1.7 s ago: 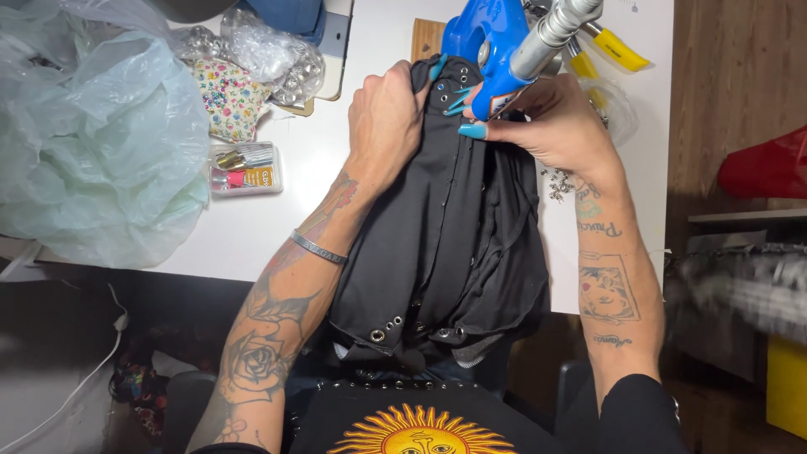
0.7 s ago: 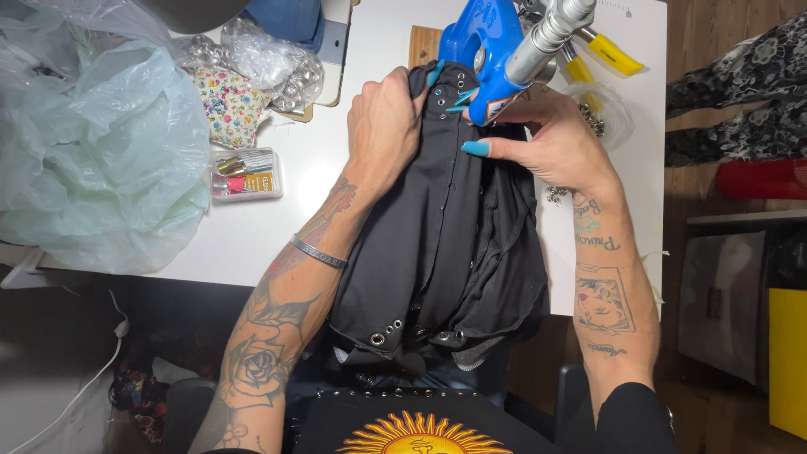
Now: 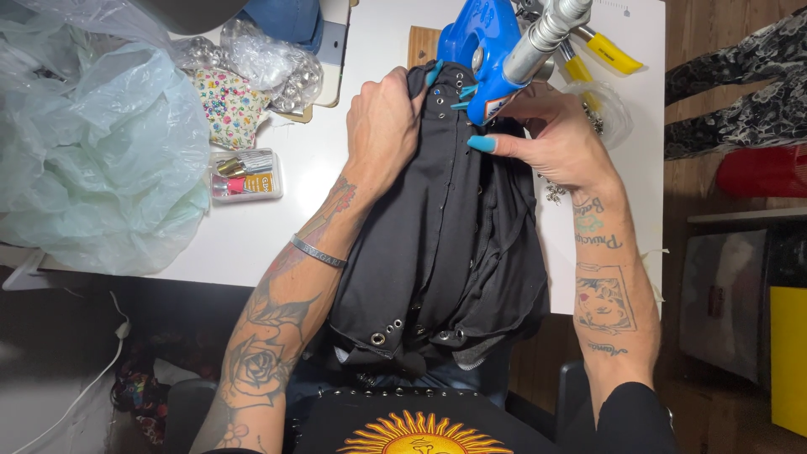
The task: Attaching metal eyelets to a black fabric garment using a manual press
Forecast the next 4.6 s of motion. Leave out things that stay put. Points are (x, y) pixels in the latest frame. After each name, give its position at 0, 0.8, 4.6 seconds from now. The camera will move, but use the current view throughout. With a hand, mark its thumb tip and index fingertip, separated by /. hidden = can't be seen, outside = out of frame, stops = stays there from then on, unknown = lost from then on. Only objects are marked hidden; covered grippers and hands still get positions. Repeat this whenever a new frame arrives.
right hand: (476, 142)/(475, 111) (462, 129)/(467, 114) outside

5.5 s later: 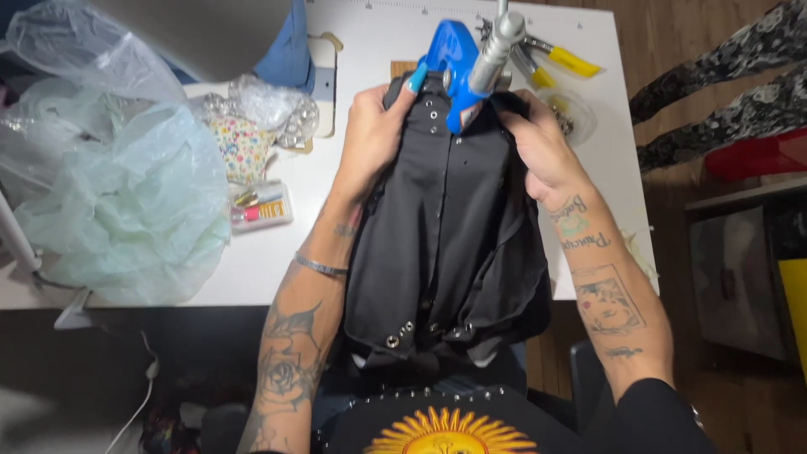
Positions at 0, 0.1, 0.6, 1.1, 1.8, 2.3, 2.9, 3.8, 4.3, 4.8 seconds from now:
black fabric garment: (448, 227) (449, 231) (446, 298) (440, 372) (419, 373) (423, 372) (421, 378) stops
small metal eyelet: hidden hidden hidden hidden hidden (532, 193) (498, 178) (484, 156) (526, 141) (458, 158)
left hand: (418, 79)/(390, 113) (422, 81)/(383, 115) (414, 212)/(403, 240) (407, 404)/(399, 402) (382, 400)/(381, 395) (391, 398)/(376, 410) (387, 404)/(374, 413) (389, 403)/(373, 414) (391, 400)/(380, 411) (397, 405)/(388, 415)
right hand: (496, 109)/(498, 109) (483, 121)/(478, 108) (452, 228)/(455, 203) (588, 219)/(605, 226) (577, 189)/(586, 191) (541, 185)/(529, 196) (504, 178)/(504, 164) (488, 155)/(490, 149) (533, 145)/(536, 131) (456, 153)/(464, 139)

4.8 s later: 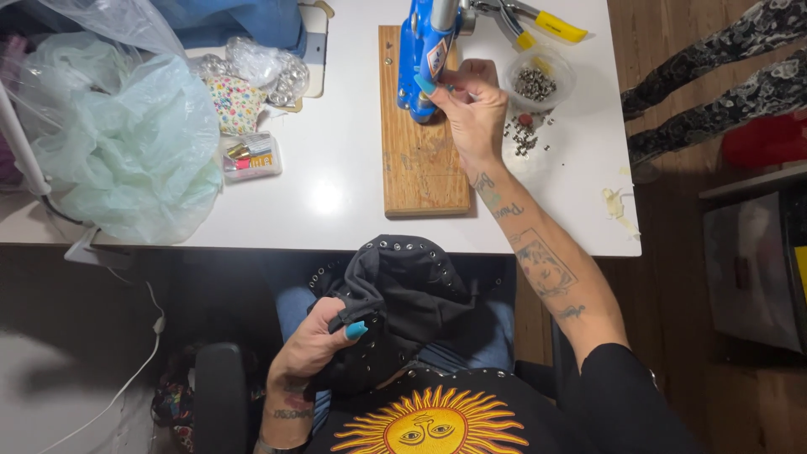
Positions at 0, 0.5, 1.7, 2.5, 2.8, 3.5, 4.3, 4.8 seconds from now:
black fabric garment: (393, 306) (392, 304) (422, 211) (411, 184) (413, 180) (418, 179) (413, 186) (417, 177)
left hand: (366, 325)/(360, 339) (366, 322)/(359, 334) (392, 92)/(392, 115) (389, 59)/(398, 82) (392, 32)/(399, 55) (398, 20)/(379, 53) (406, 30)/(384, 46) (405, 25)/(388, 48)
right hand: (426, 88)/(434, 74) (422, 91)/(426, 79) (488, 84)/(482, 95) (471, 43)/(460, 45) (461, 35)/(457, 32) (454, 25)/(456, 34) outside/(451, 1) (448, 93)/(448, 69)

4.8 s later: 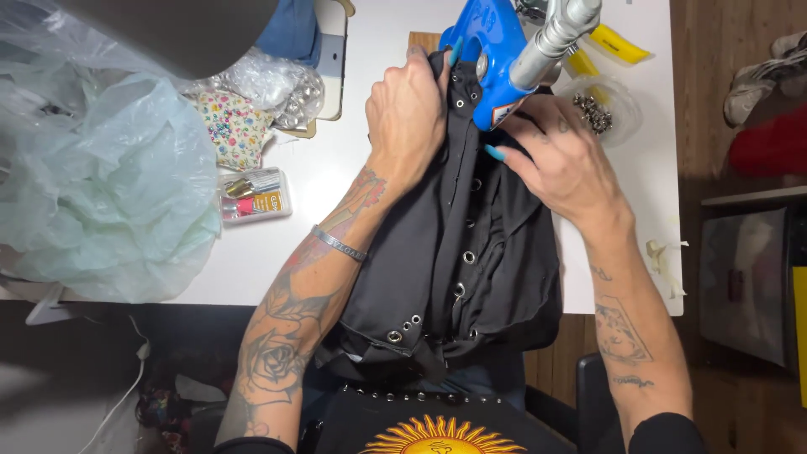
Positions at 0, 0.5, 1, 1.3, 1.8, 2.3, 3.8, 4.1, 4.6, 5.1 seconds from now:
black fabric garment: (451, 240) (458, 237) (459, 240) (457, 238) (454, 236) (464, 239) (489, 235) (483, 236) (478, 243) (483, 242)
left hand: (450, 57)/(422, 76) (453, 54)/(417, 58) (455, 56)/(417, 56) (455, 56)/(420, 53) (439, 69)/(416, 56) (484, 165)/(462, 160) (513, 147)/(493, 124) stops
right hand: (497, 146)/(502, 120) (510, 111)/(507, 120) (523, 140)/(498, 125) (499, 159)/(486, 121) (497, 157)/(485, 114) (500, 160)/(487, 128) (633, 155)/(635, 140) (614, 235)/(610, 220) (633, 251)/(607, 238) (636, 280)/(620, 261)

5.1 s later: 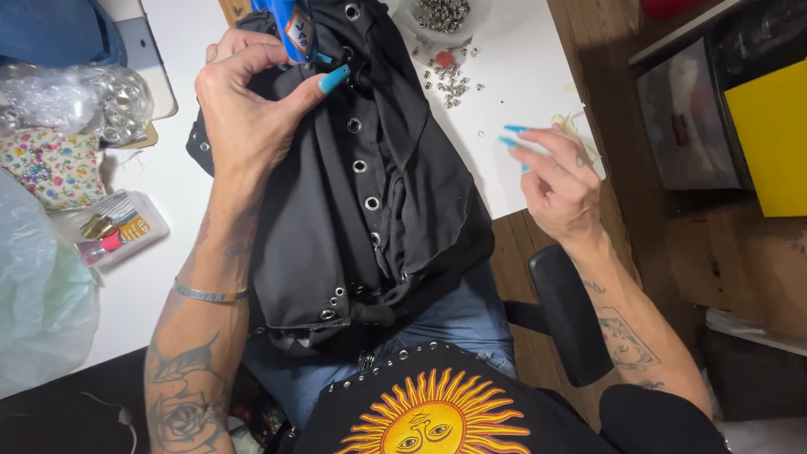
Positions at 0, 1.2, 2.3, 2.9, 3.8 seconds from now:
black fabric garment: (359, 183) (368, 183) (319, 205) (318, 196) (324, 193)
left hand: (339, 71)/(309, 57) (342, 67)/(310, 51) (312, 111)/(289, 79) stops
right hand: (539, 160)/(514, 147) (531, 209)/(529, 204) (290, 80)/(281, 69) stops

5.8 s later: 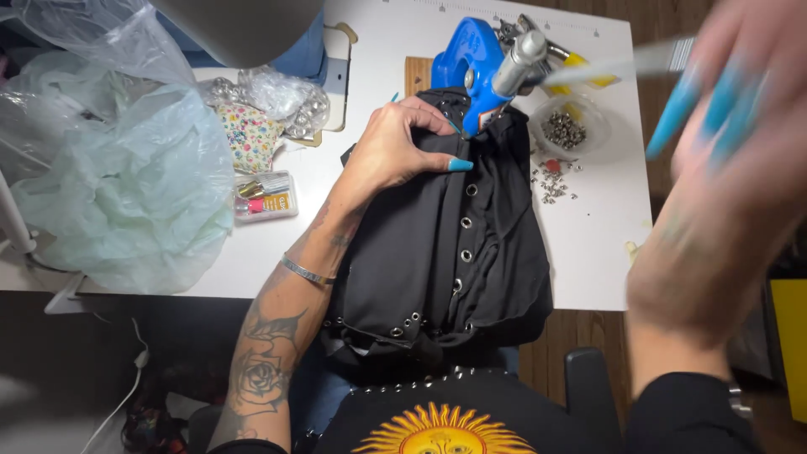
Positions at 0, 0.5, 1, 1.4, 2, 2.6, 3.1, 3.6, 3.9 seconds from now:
black fabric garment: (441, 240) (440, 240) (440, 243) (446, 241) (455, 227) (448, 243) (458, 236) stops
metal press lever: hidden (582, 139) (557, 49) outside stops
left hand: (464, 166)/(449, 137) (465, 165)/(451, 137) (454, 165)/(447, 132) (437, 121)/(397, 121) (418, 98)/(406, 106) (442, 115)/(435, 131) (451, 112)/(445, 117) (470, 146)/(467, 138) (440, 126)/(442, 125)

